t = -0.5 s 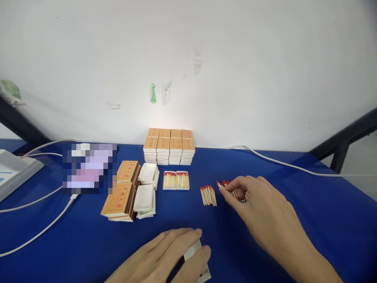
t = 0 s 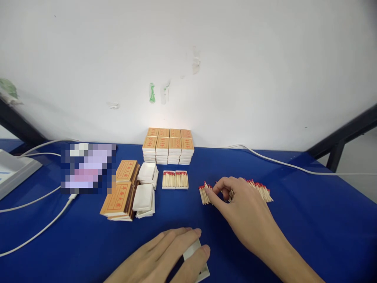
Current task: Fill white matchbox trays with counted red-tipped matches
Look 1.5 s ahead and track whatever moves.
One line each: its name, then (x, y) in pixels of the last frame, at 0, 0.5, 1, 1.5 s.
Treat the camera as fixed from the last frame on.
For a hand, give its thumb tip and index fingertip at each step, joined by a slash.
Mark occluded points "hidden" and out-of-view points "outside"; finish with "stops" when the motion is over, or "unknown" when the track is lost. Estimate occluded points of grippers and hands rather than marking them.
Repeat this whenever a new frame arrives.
single red-tipped match: (207, 187) (206, 189) (192, 195) (193, 195)
right hand: (207, 185)/(216, 200) (206, 187)/(216, 204) (205, 189)/(216, 205) (200, 194)/(195, 194)

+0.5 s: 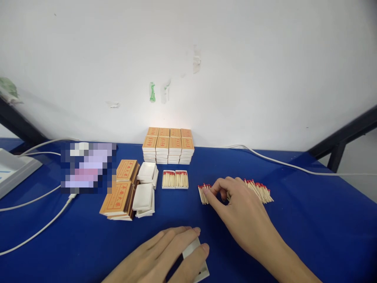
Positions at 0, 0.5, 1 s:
single red-tipped match: (206, 189) (192, 194) (192, 195)
right hand: (206, 187)/(215, 203) (205, 189)/(215, 204) (200, 193)/(195, 193)

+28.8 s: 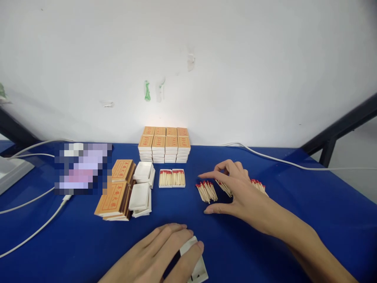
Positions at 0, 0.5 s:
right hand: (202, 206)/(198, 179) (202, 195)/(199, 185)

